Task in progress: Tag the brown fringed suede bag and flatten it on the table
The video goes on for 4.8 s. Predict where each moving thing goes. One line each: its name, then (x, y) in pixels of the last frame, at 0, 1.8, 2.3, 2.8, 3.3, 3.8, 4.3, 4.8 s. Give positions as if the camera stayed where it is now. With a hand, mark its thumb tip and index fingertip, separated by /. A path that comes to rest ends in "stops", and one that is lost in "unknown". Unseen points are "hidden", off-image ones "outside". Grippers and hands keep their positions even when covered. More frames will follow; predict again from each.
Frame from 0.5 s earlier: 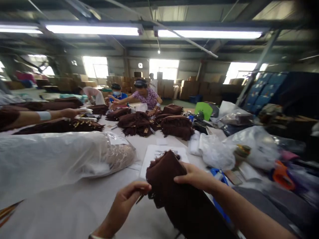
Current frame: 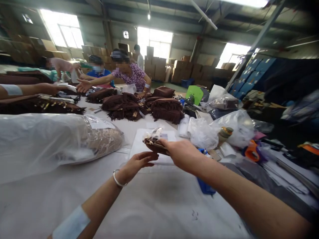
brown fringed suede bag: (162, 147) (165, 194) (168, 192) stops
tan cardboard hang tag: (125, 190) (125, 190) (125, 190) (125, 190) (125, 191) (114, 224) outside (138, 234)
left hand: (152, 159)/(156, 156) (135, 178)/(130, 181) (106, 232)/(104, 228) (150, 238)/(158, 221) (125, 195)/(125, 185) (119, 224)/(117, 230) (122, 225)/(119, 233) (131, 228)/(129, 232)

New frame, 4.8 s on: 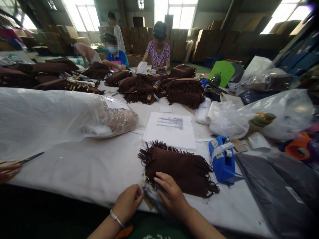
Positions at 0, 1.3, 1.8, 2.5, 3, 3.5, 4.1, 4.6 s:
brown fringed suede bag: (178, 171) (178, 171) (178, 171) (177, 174) (176, 177) (178, 174) (177, 172) (170, 172)
tan cardboard hang tag: (148, 201) hidden (165, 174) stops
left hand: (141, 195)/(140, 197) (149, 182)/(149, 182) (142, 173)/(144, 175) (152, 170)/(153, 167) (139, 161)/(144, 154) (174, 187)/(182, 177) (178, 189)/(194, 182) (180, 201)/(191, 196)

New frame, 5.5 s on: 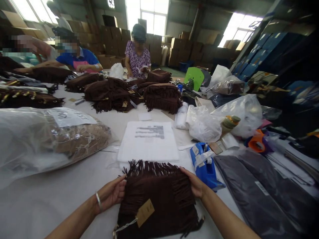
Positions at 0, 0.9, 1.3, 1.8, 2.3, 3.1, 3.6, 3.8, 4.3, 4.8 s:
brown fringed suede bag: (157, 202) (157, 202) (157, 199) (155, 200) (157, 200) (161, 205) (163, 201) (159, 202) (156, 206) (155, 209)
left hand: (128, 175)/(131, 184) (141, 221)/(153, 206) (121, 173)/(124, 181) (135, 170)/(139, 172) (133, 199)/(139, 192) (164, 179)/(164, 184) (163, 180)/(164, 183) (163, 183)/(168, 177) (163, 209)/(173, 200) (156, 204)/(165, 193)
right hand: (180, 167)/(171, 177) (179, 232)/(165, 216) (173, 154)/(173, 162) (148, 175)/(153, 180) (156, 202)/(148, 195) (205, 184)/(192, 193) (180, 172)/(170, 168) (175, 204)/(168, 183) (183, 174)/(176, 175) (174, 203)/(166, 193)

